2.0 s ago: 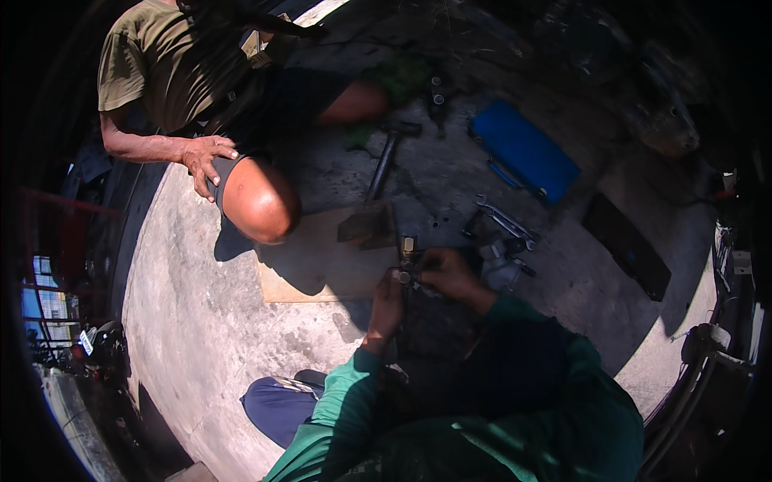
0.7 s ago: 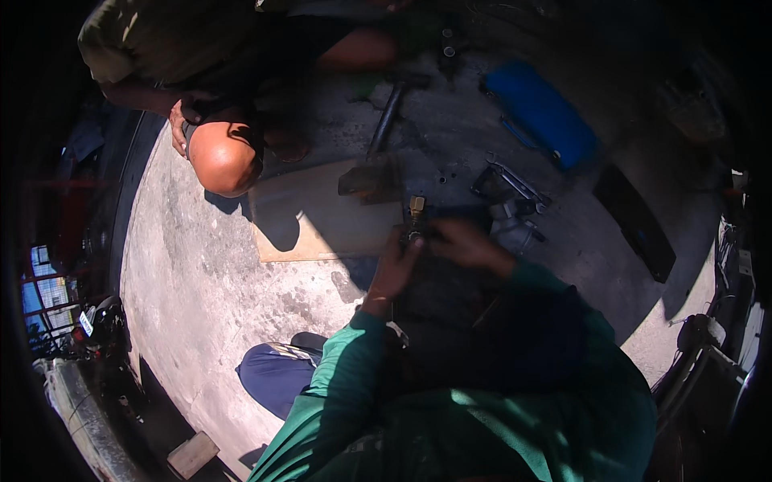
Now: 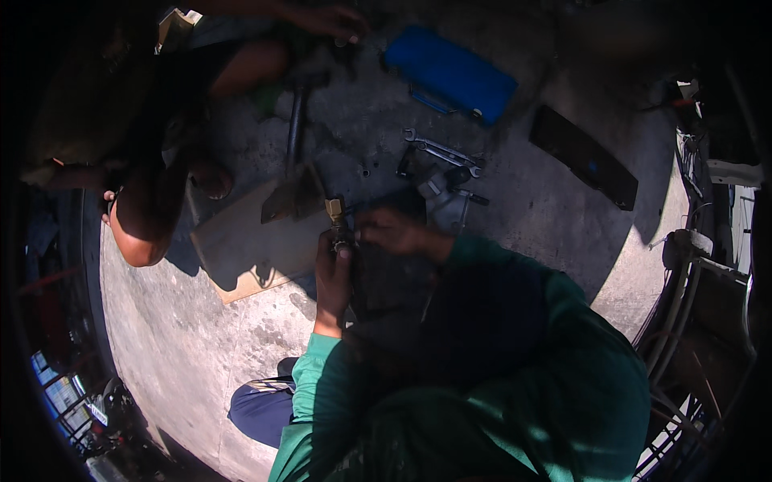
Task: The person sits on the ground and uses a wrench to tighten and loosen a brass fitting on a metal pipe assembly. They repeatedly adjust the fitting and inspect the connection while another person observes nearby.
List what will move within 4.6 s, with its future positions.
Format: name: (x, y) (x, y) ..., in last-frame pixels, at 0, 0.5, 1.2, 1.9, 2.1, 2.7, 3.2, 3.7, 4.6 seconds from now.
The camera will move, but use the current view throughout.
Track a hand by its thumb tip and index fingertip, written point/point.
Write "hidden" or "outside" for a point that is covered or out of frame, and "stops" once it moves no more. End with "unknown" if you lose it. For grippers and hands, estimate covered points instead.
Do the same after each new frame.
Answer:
metal cutting torch with brass fitting: (347, 258) (346, 260) (354, 257) (346, 258) (342, 260) (327, 266) (328, 266) (336, 258) (329, 263)
left hand: (343, 246)/(346, 235) (356, 249)/(345, 234) (339, 227)/(350, 233) (333, 227)/(344, 229) (327, 229)/(340, 229) (278, 244)/(338, 238) (286, 241)/(334, 236) (319, 230)/(331, 227) (305, 235)/(324, 225)
right hand: (355, 237)/(351, 236) (357, 235)/(359, 242) (358, 245)/(359, 228) (358, 235)/(354, 224) (355, 234)/(353, 222) (340, 242)/(331, 224) (338, 238)/(327, 223) (340, 233)/(340, 221) (335, 225)/(332, 221)

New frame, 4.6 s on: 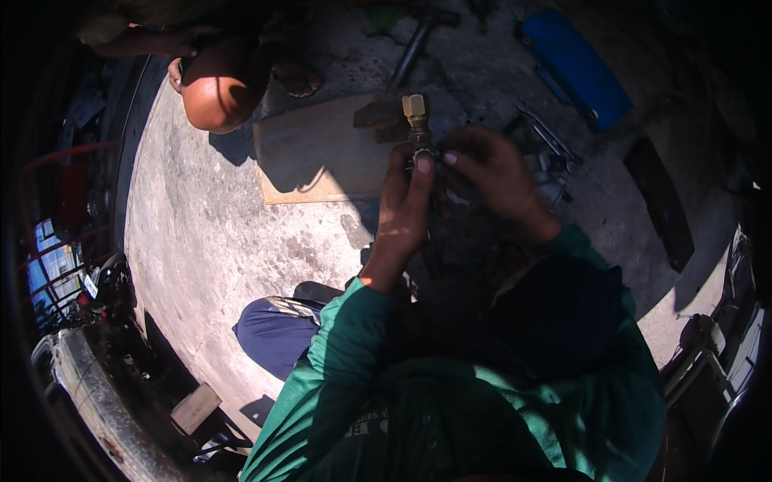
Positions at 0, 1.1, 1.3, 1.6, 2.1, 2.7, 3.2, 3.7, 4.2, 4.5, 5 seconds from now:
metal cutting torch with brass fitting: (427, 193) (435, 192) (435, 193) (432, 196) (427, 202) (420, 194) (416, 195) (381, 185) (387, 191) (387, 189) (391, 184)
left hand: (421, 152)/(433, 151) (414, 153)/(442, 161) (414, 153)/(441, 161) (425, 158)/(433, 157) (432, 174)/(429, 168) (415, 158)/(428, 160) (422, 167)/(422, 163) (359, 148)/(387, 148) (329, 151)/(407, 145) (331, 150)/(409, 145) (336, 147)/(410, 143)
right hand: (449, 156)/(445, 151) (451, 169)/(450, 151) (451, 169)/(450, 153) (449, 160)/(447, 151) (444, 169)/(440, 158) (443, 168)/(431, 135) (435, 173)/(434, 161) (459, 166)/(457, 171) (454, 147)/(447, 152) (461, 140)/(454, 141) (466, 132)/(459, 136)

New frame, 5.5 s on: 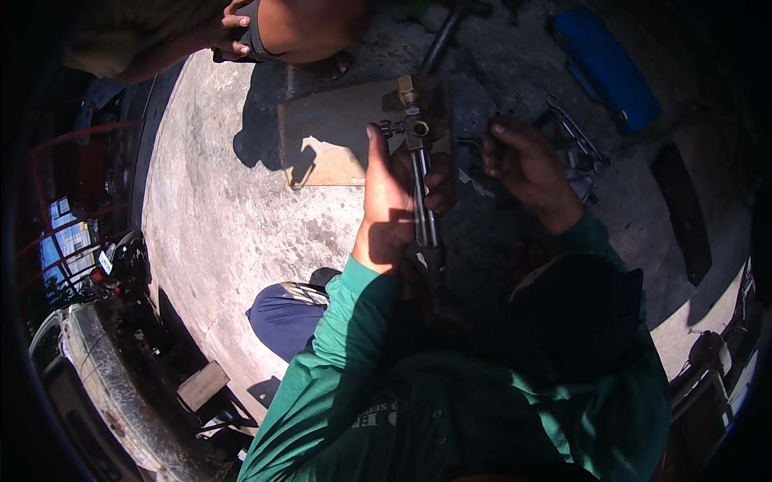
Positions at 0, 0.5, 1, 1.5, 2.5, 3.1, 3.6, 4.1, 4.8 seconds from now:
metal cutting torch with brass fitting: (420, 170) (423, 184) (435, 192) (453, 207) (456, 213) stops
small thin metal valve stem: (474, 141) (470, 142) (478, 136) (481, 59) (467, 42) (466, 33) (464, 22) (465, 17) (458, 24)
left hand: (362, 129)/(439, 127) (364, 133)/(451, 134) (379, 142)/(465, 153) (406, 160)/(479, 173) (412, 165)/(481, 182) (413, 162)/(477, 183) (408, 165)/(477, 176) (410, 165)/(477, 181) (412, 164)/(480, 183)
right hand: (498, 127)/(491, 131) (496, 129)/(489, 128) (504, 116)/(499, 101) (495, 57)/(485, 49) (474, 42)/(469, 25) (473, 32)/(469, 19) (474, 18)/(471, 14) (474, 16)/(467, 15) (469, 24)/(460, 12)

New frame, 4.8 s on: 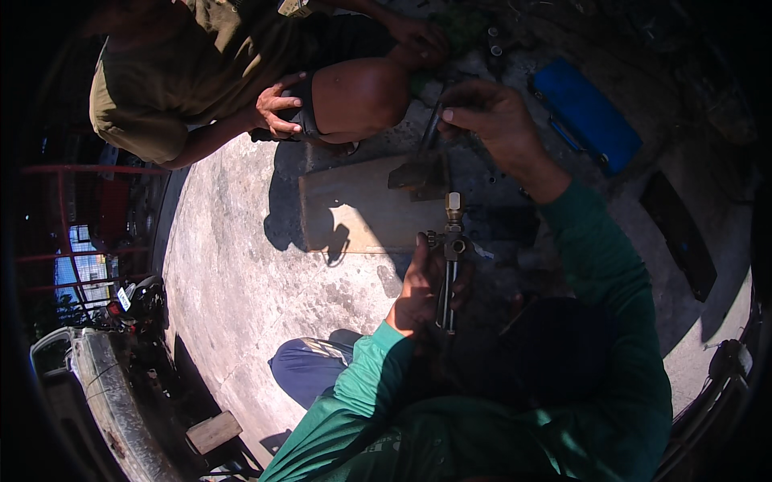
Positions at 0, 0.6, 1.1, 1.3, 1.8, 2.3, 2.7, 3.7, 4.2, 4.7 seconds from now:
metal cutting torch with brass fitting: (451, 274) (452, 274) (447, 275) (445, 276) (431, 267) (431, 258) (440, 253) (417, 248) (430, 251) (426, 249)
small thin metal valve stem: (440, 113) (435, 99) (417, 100) (411, 100) (437, 110) (508, 139) hidden hidden (461, 241) (456, 242)
left hand: (413, 235)/(471, 246) (414, 235)/(472, 245) (410, 236)/(469, 244) (408, 237)/(463, 246) (392, 229)/(451, 233) (394, 223)/(447, 229) (402, 222)/(452, 230) (403, 232)/(439, 228) (458, 245)/(447, 231) (454, 245)/(442, 227)
right hand: (449, 112)/(442, 101) (445, 96)/(434, 91) (424, 101)/(416, 88) (419, 103)/(412, 89) (439, 109)/(437, 100) (510, 137)/(512, 133) (509, 156)/(502, 147) (501, 171)/(494, 158) (468, 236)/(460, 235) (465, 238)/(452, 238)

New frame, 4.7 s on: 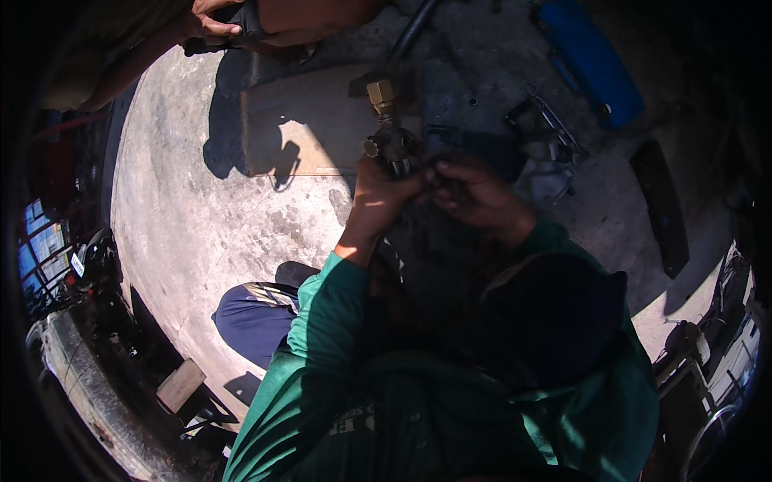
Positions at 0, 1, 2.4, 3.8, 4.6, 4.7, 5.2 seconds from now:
metal cutting torch with brass fitting: (401, 175) (373, 176) (373, 164) stops
small thin metal valve stem: (432, 167) (466, 167) (501, 154) (498, 130) stops
small metal nut: (473, 100) (473, 100) (478, 107) (495, 130) stops
left hand: (430, 170)/(417, 148) (375, 158)/(368, 150) (473, 114)/(471, 101) (480, 141)/(489, 121) (488, 144)/(484, 120) stops
right hand: (443, 163)/(426, 162) (496, 171)/(479, 174) (502, 159)/(493, 157) (502, 135)/(498, 131) (501, 134)/(498, 130) (500, 134)/(498, 129) (498, 134)/(493, 126)

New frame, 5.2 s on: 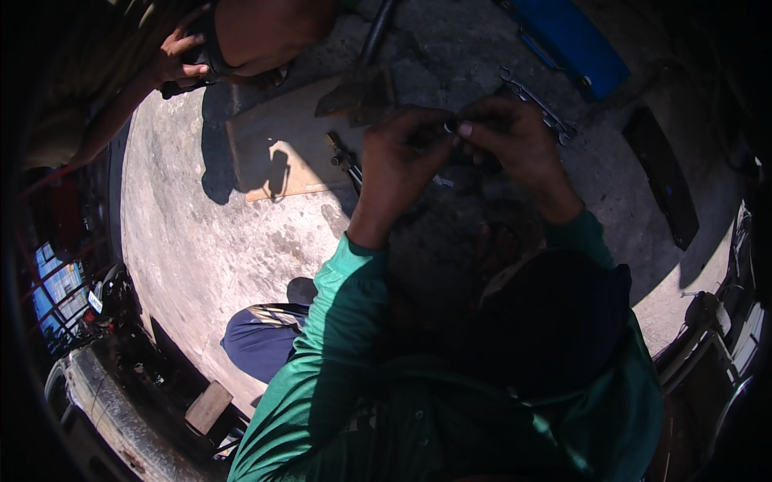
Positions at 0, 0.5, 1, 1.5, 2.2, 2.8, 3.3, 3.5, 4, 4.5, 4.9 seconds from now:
metal cutting torch with brass fitting: (355, 176) (355, 176) (355, 176) (355, 176) (355, 176) (355, 176) (355, 176) (355, 176) (362, 179) (359, 186) (379, 187)
small thin metal valve stem: (462, 123) (462, 119) (461, 121) (467, 119) (493, 107) (542, 104) (531, 115) (517, 113) (503, 108) (490, 136) (477, 152)
small metal nut: (450, 125) (448, 121) (447, 124) (449, 117) (446, 103) (478, 85) hidden hidden hidden hidden hidden
left hand: (451, 141)/(446, 117) (453, 138)/(445, 112) (453, 138)/(445, 114) (447, 129)/(447, 108) (445, 110)/(444, 98) (468, 94)/(473, 79) (468, 96)/(467, 86) (454, 100)/(453, 90) (356, 169)/(341, 181) (360, 174)/(343, 168) (392, 183)/(387, 164)
right hand: (462, 129)/(457, 121) (472, 116)/(458, 117) (468, 121)/(460, 118) (478, 114)/(467, 117) (508, 105)/(494, 111) (558, 104)/(543, 104) (544, 109)/(529, 107) (529, 106)/(511, 103) (515, 105)/(500, 107) (501, 131)/(488, 134) (489, 151)/(476, 152)

